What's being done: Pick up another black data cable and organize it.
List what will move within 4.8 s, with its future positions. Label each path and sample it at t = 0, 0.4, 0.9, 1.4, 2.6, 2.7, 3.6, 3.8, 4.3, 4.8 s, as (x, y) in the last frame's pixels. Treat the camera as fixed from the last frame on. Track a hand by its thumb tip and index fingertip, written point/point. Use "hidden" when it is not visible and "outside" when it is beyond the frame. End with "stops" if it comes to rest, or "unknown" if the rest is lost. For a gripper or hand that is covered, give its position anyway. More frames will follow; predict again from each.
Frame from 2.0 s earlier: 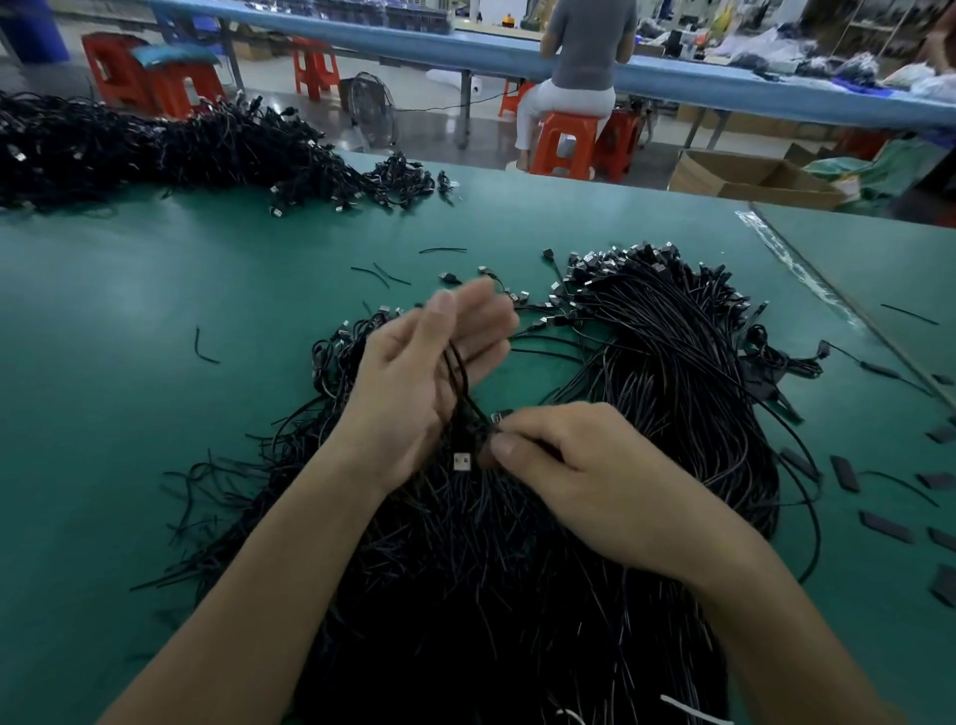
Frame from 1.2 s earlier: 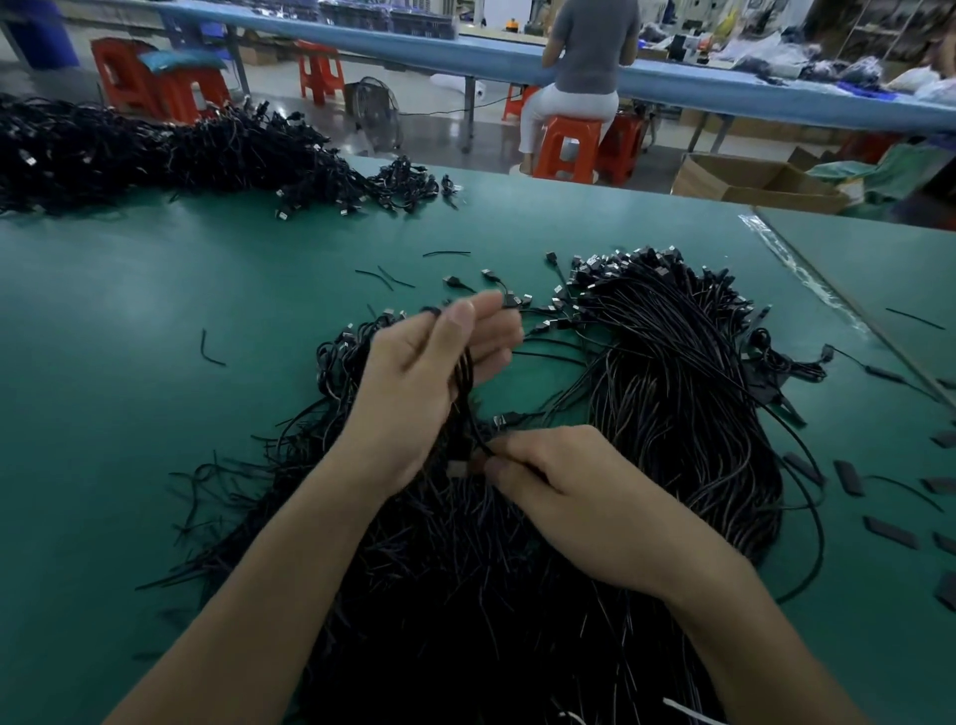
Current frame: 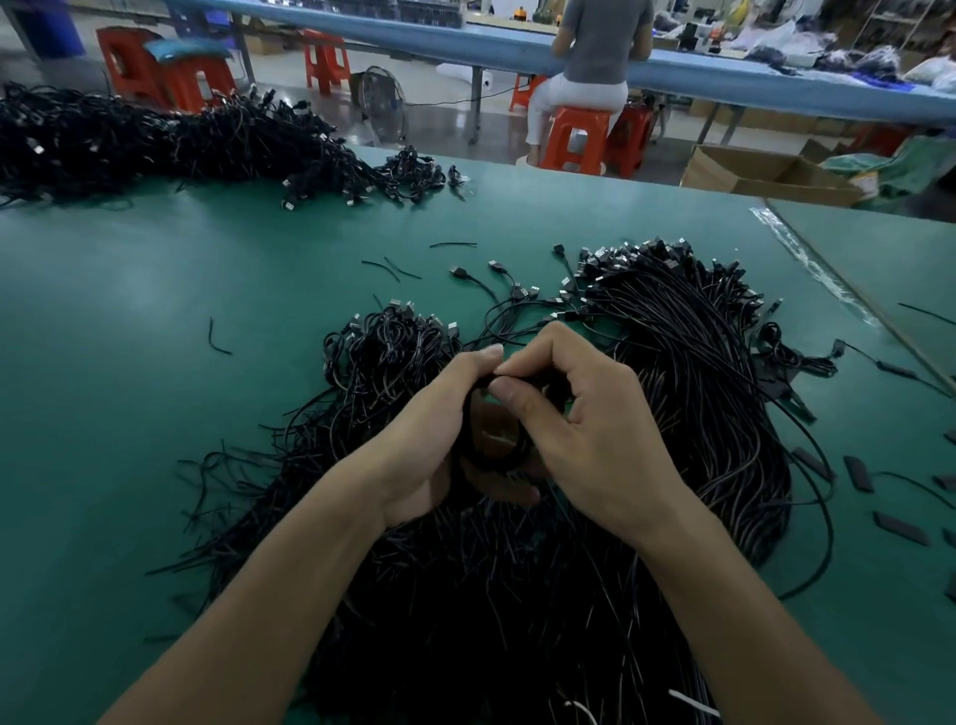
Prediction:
black USB data cable: (475, 426) (450, 371) (456, 372) (468, 368) (495, 380) (498, 379) (490, 433) (505, 454) stops
left hand: (503, 347)/(560, 418) (446, 313)/(437, 392) (448, 307)/(469, 403) (458, 309)/(490, 395) (467, 308)/(484, 371) (468, 309)/(486, 366) (511, 392)/(510, 456) (562, 434)/(519, 460) (548, 494)/(523, 482) (529, 489)/(528, 473)
right hand: (494, 383)/(504, 385) (479, 459)/(517, 477) (495, 478)/(516, 500) (475, 489)/(492, 495) (513, 375)/(514, 373) (511, 370)/(513, 359) (498, 415)/(499, 424) (514, 423)/(505, 423) (503, 443)/(504, 433) (497, 432)/(501, 438)

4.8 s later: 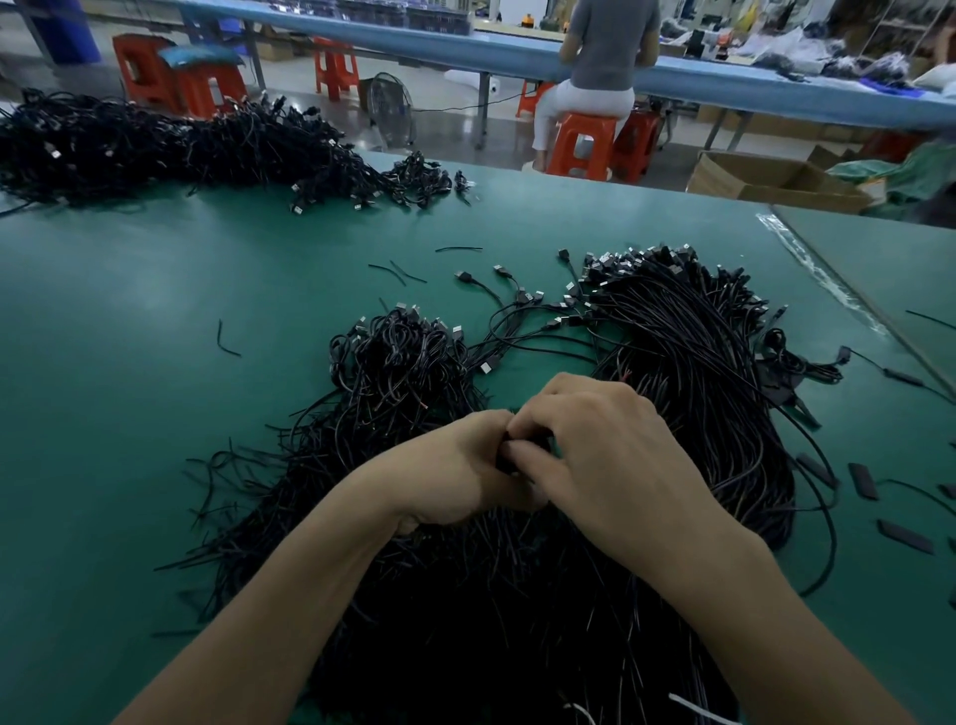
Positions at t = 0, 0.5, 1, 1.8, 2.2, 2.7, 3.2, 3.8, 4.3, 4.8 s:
black USB data cable: (508, 460) (497, 439) (545, 377) (512, 395) (531, 377) (508, 393) (530, 370) (514, 372) (547, 426) (439, 319)
left hand: (530, 490)/(530, 475) (523, 427)/(533, 426) (553, 395)/(569, 375) (507, 341)/(539, 344) (558, 399)/(524, 390) (484, 349)/(521, 356) (553, 404)/(510, 394) (534, 396)/(521, 352) (517, 411)/(552, 394) (448, 330)/(434, 301)
right hand: (499, 434)/(503, 440) (528, 399)/(531, 404) (555, 371)/(552, 373) (523, 387)/(509, 373) (532, 364)/(532, 364) (515, 399)/(518, 405) (543, 365)/(543, 372) (521, 402)/(509, 403) (534, 405)/(530, 415) (580, 443)/(597, 433)

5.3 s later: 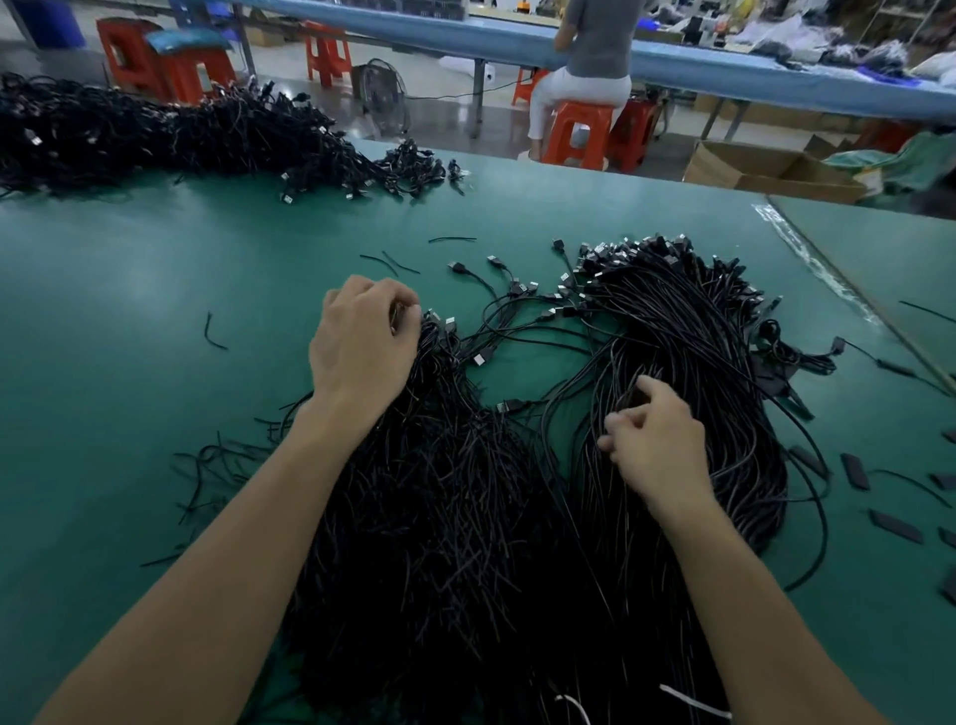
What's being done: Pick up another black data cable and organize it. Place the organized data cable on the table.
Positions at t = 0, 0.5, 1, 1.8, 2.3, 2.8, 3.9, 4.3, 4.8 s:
black USB data cable: hidden (536, 393) (445, 364) (503, 403) (492, 380) (499, 426) (451, 374) (479, 434) (455, 442)
right hand: (616, 417)/(636, 380) (448, 431)/(446, 463) (490, 411)/(531, 461) (512, 398)/(512, 397) (531, 374)/(524, 426) (523, 364)/(539, 384) (467, 464)/(496, 510) (515, 373)/(516, 387) (516, 405)/(534, 406)

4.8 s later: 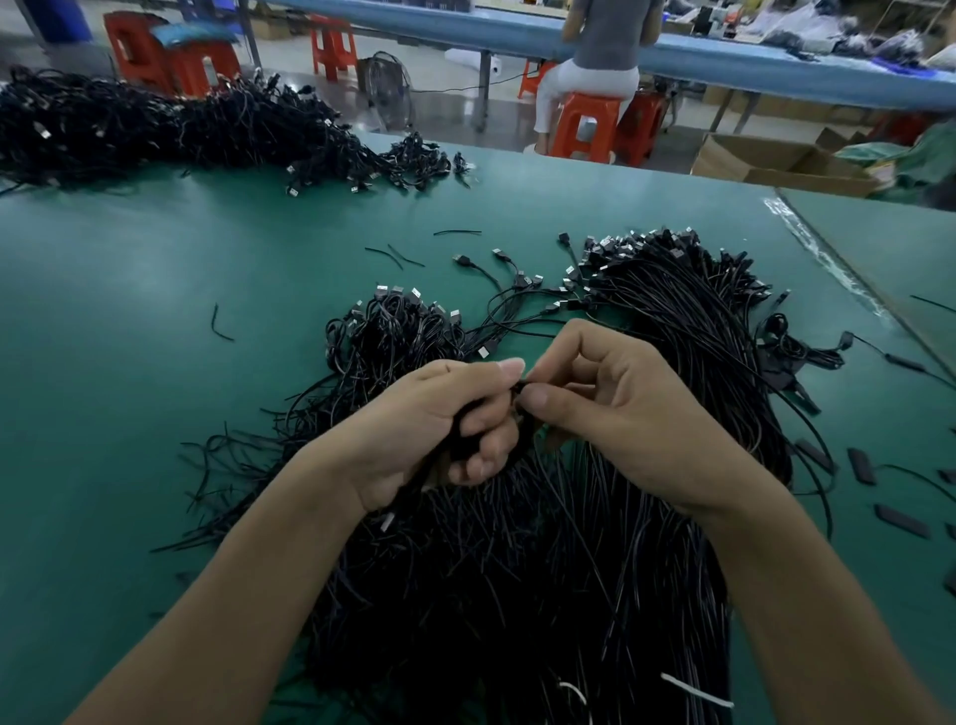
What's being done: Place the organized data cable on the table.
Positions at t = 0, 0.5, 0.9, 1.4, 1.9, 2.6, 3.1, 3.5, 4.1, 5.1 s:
black USB data cable: (457, 431) (476, 419) (444, 412) (445, 366) (511, 398) (476, 374) (472, 368) (464, 439) (488, 454) (478, 450)
black twist tie: hidden hidden hidden (511, 438) (522, 342) (497, 357) (483, 370) (484, 382) (485, 400) hidden
left hand: (521, 366)/(469, 427) (487, 336)/(502, 417) (450, 324)/(449, 405) (438, 310)/(455, 391) (504, 347)/(548, 395) (452, 307)/(530, 301) (441, 299)/(529, 324) (485, 391)/(476, 435) (527, 499)/(507, 485) (513, 439)/(498, 432)
right hand: (518, 394)/(536, 395) (491, 375)/(501, 378) (485, 469)/(518, 493) (505, 442)/(511, 444) (529, 338)/(542, 329) (515, 360)/(519, 363) (497, 376)/(495, 370) (495, 406)/(479, 405) (486, 434)/(494, 446) (522, 430)/(500, 410)

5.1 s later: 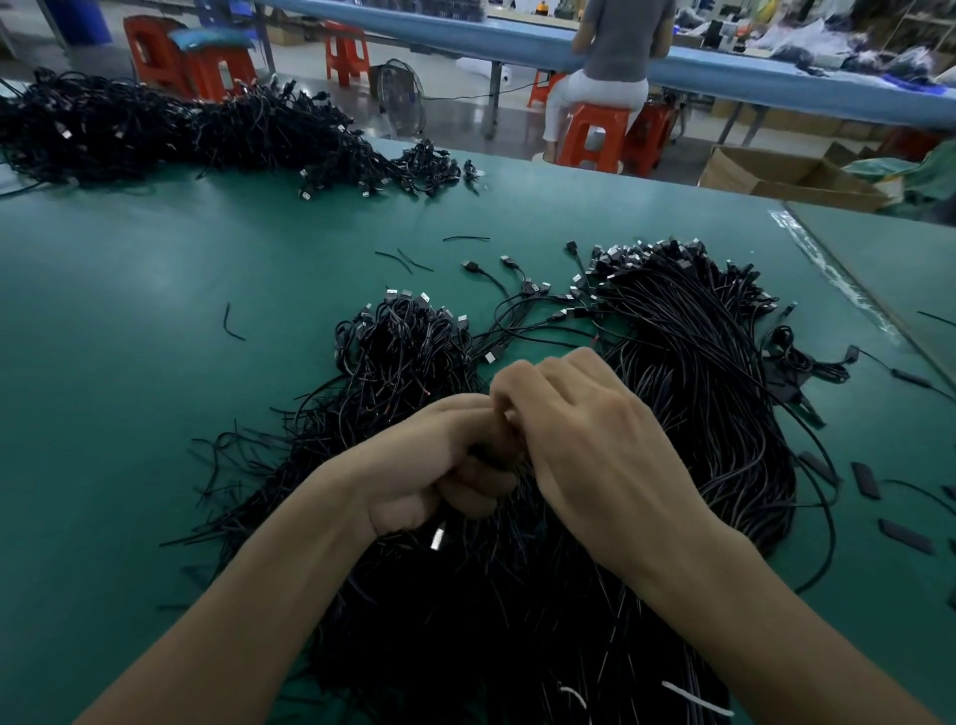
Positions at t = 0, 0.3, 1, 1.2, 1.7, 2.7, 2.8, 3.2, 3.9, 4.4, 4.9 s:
black USB data cable: (485, 453) (522, 390) (536, 369) (534, 436) (481, 398) (516, 404) (524, 428) (523, 395) (522, 423) (432, 298) hidden
left hand: (520, 443)/(506, 436) (529, 368)/(551, 366) (521, 360)/(526, 324) (546, 385)/(555, 392) (476, 377)/(522, 357) (515, 370)/(558, 420) (532, 386)/(574, 393) (521, 407)/(500, 408) (512, 378)/(518, 374) (449, 310)/(440, 281) (438, 308)/(436, 308)
right hand: (529, 435)/(508, 415) (544, 367)/(557, 372) (519, 385)/(572, 389) (528, 388)/(574, 387) (494, 425)/(542, 429) (500, 422)/(522, 430) (506, 425)/(530, 430) (535, 384)/(589, 403) (536, 396)/(563, 431) (580, 456)/(596, 452) (612, 452)/(616, 456)

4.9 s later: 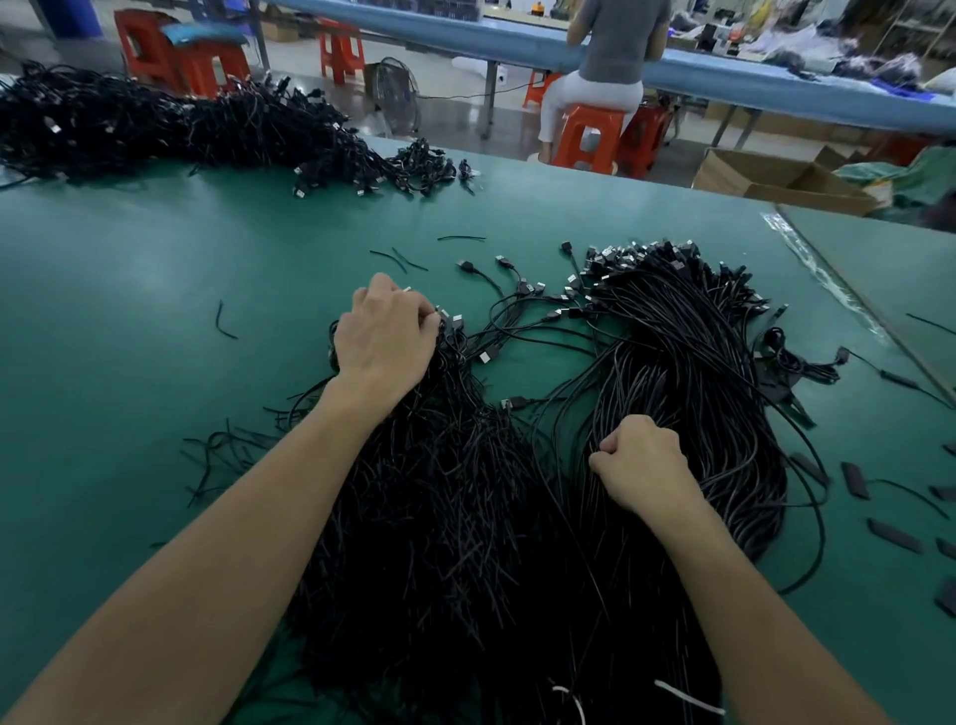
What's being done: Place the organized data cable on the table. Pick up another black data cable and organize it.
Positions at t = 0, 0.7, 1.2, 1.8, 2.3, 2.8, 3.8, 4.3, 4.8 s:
black USB data cable: hidden (564, 388) (430, 407) (582, 391) (574, 332) (586, 407) (458, 380) (499, 388) (518, 395)
left hand: (434, 308)/(431, 308) (530, 395)/(536, 352) (422, 251)/(481, 331) (532, 378)/(541, 366) (499, 315)/(471, 362) (601, 432)/(549, 525) (454, 295)/(505, 313) (533, 332)/(505, 423) (511, 331)/(539, 370)
right hand: (606, 452)/(611, 456) (595, 353)/(567, 379) (491, 434)/(510, 473) (531, 375)/(538, 329) (693, 328)/(661, 339) (580, 347)/(561, 364) (509, 451)/(513, 485) (556, 354)/(550, 388) (544, 373)/(544, 400)

